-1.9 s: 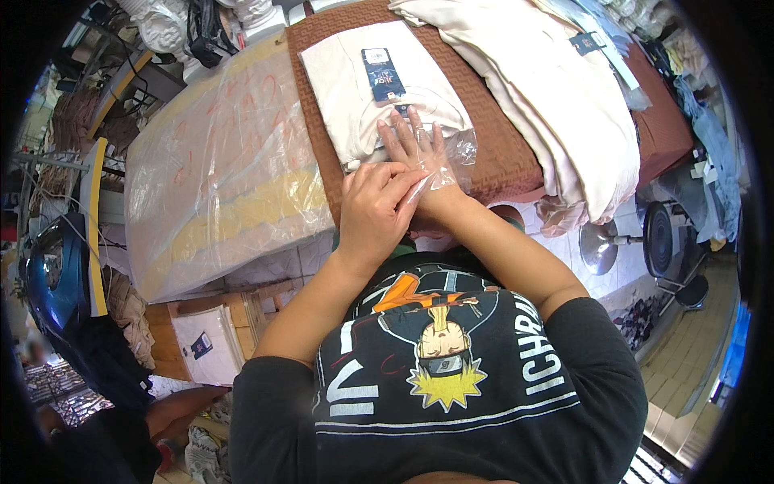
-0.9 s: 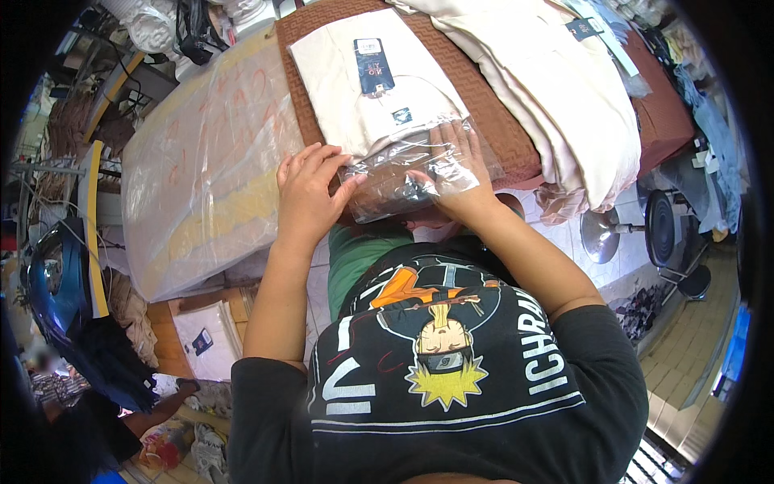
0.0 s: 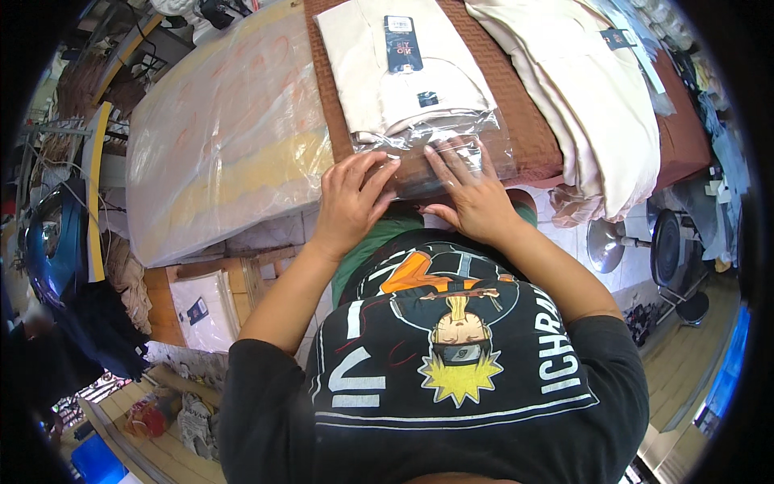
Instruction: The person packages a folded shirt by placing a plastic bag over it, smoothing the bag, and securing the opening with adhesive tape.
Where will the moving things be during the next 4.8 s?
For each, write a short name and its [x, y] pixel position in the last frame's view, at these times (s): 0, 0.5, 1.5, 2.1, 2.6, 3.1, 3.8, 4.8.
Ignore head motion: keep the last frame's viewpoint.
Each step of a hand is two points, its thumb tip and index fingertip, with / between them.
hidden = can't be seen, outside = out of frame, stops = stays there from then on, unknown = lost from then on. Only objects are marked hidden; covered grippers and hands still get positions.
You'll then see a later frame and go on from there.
folded cream shirt in clear plastic bag: [406, 75] [403, 74] [399, 71] [403, 70] [401, 72] [394, 62] [396, 74] [412, 100]
left hand: [390, 198]/[393, 165] [368, 169]/[358, 149] [374, 198]/[370, 182] [402, 214]/[412, 179] [427, 193]/[443, 141] [416, 101]/[390, 59] [429, 133]/[397, 77] [342, 151]/[323, 140]
right hand: [429, 210]/[432, 149] [390, 179]/[377, 135] [373, 186]/[356, 142] [435, 245]/[423, 195] [491, 127]/[495, 109] [438, 69]/[443, 40] [409, 19]/[421, 0] [462, 33]/[467, 34]

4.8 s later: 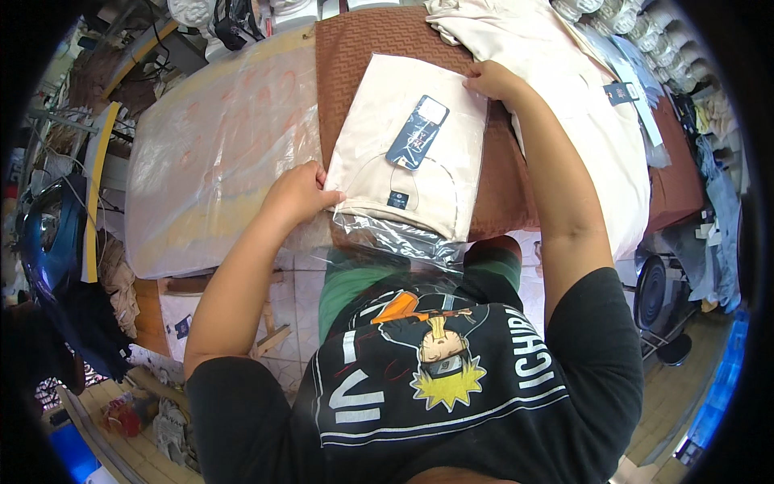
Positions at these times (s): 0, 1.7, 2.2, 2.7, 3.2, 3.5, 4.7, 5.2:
folded cream shirt in clear plastic bag: [409, 151] [414, 169] outside [413, 122] [411, 128] [412, 124] [415, 119] [413, 115]
left hand: [337, 200]/[320, 185] [350, 94]/[347, 98] outside [320, 201]/[333, 196] [427, 208]/[431, 186] [429, 184]/[427, 174] [448, 202]/[449, 166] [454, 209]/[455, 175]
right hand: [465, 84]/[470, 84] [450, 83]/[447, 89] outside [514, 185]/[509, 177] [492, 201]/[494, 191] [489, 212]/[490, 203] [470, 188]/[481, 164] [474, 177]/[483, 160]

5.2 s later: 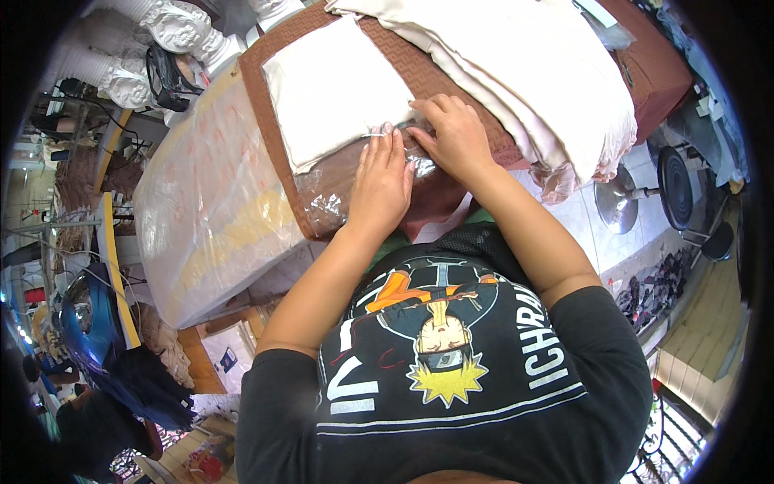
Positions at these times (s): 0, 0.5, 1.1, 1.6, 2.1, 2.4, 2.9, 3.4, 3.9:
folded cream shirt in clear plastic bag: [339, 97] [335, 98] [339, 97] [341, 97] [336, 104] [338, 107] [332, 109] stops
left hand: [408, 165]/[397, 132] [388, 132]/[383, 94] [384, 132]/[383, 95] [397, 127]/[385, 93] [390, 149]/[380, 115] [393, 166]/[377, 111] [392, 136]/[385, 109] [399, 142]/[382, 102] [402, 156]/[376, 112]
right hand: [417, 127]/[418, 108] [404, 127]/[409, 125] [401, 142]/[408, 138] [400, 153]/[408, 150] [390, 36]/[391, 34] [382, 40]/[384, 34] [401, 70]/[400, 62] [418, 93]/[418, 83] [426, 104]/[425, 94]

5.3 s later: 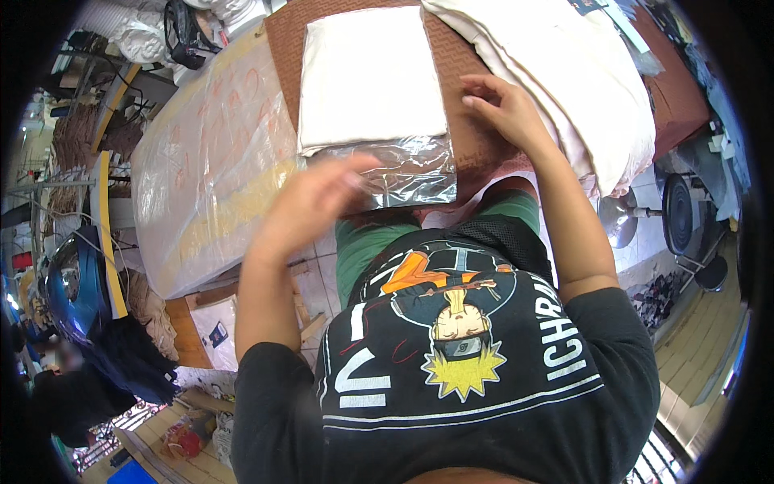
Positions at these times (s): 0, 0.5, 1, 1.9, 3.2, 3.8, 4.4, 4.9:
folded cream shirt in clear plastic bag: [371, 85] [371, 85] [365, 86] [394, 91] [374, 90] [370, 93] [366, 93] [380, 89]
left hand: [355, 186]/[367, 161] [333, 169]/[328, 130] [375, 140]/[376, 130] [464, 109]/[462, 101] [452, 97]/[452, 89] [455, 105]/[453, 97] [454, 106]/[451, 100] [452, 97]/[451, 91]
right hand: [471, 103]/[468, 85] [464, 119]/[462, 101] [442, 166]/[431, 145] [359, 57]/[381, 26] [338, 74]/[344, 43] [325, 78]/[328, 49] [317, 104]/[303, 78] [334, 96]/[320, 62]

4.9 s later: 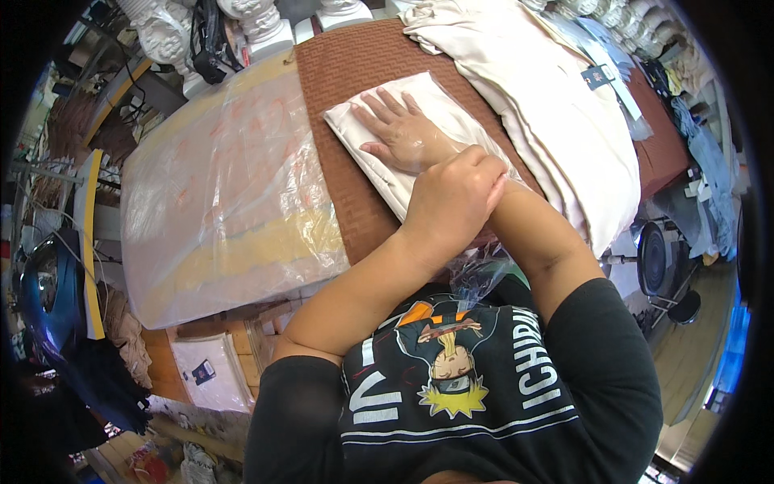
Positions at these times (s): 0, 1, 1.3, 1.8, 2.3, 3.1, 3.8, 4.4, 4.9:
folded cream shirt in clear plastic bag: [418, 150] [432, 156] [435, 167] [439, 179] [434, 182] [416, 134] [425, 155] [428, 178] [424, 175]
left hand: [500, 179]/[498, 172] [521, 203]/[518, 191] [383, 96]/[370, 81] [400, 97]/[380, 91] [402, 101]/[373, 93] [436, 203]/[432, 164] [395, 248]/[416, 229] [454, 258]/[462, 227] [457, 258]/[471, 238]
right hand: [365, 146]/[356, 107] [396, 109]/[414, 81] [390, 113]/[408, 80] unknown

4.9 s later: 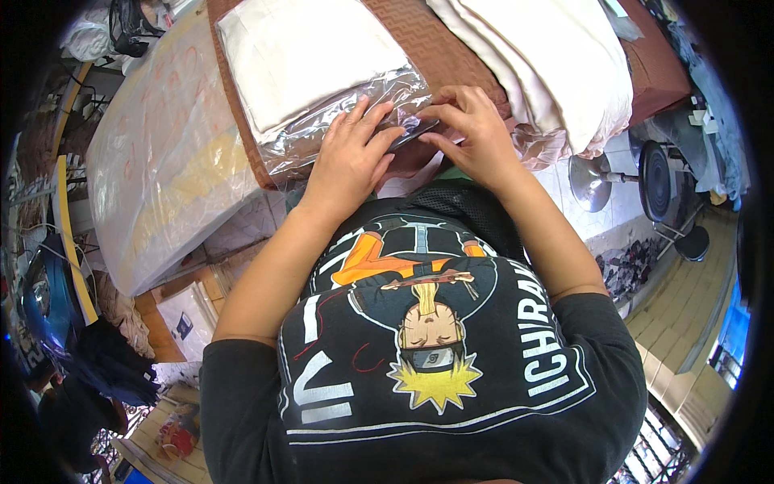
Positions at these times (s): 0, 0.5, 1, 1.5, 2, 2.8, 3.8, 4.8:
folded cream shirt in clear plastic bag: [314, 68] [313, 64] [312, 65] [316, 66] [315, 68] [324, 56] [304, 55] [304, 61]
left hand: [388, 156]/[399, 130] [393, 153]/[393, 139] [394, 157]/[400, 123] [405, 149]/[404, 127] [405, 102]/[408, 64] [331, 94]/[349, 52] [280, 152]/[289, 121] [273, 158]/[278, 139]
right hand: [430, 135]/[429, 115] [433, 131]/[425, 121] [453, 144]/[451, 132] [427, 136]/[429, 131] [431, 130]/[436, 118] [480, 130]/[479, 102] [432, 75]/[406, 43] [419, 99]/[401, 88]

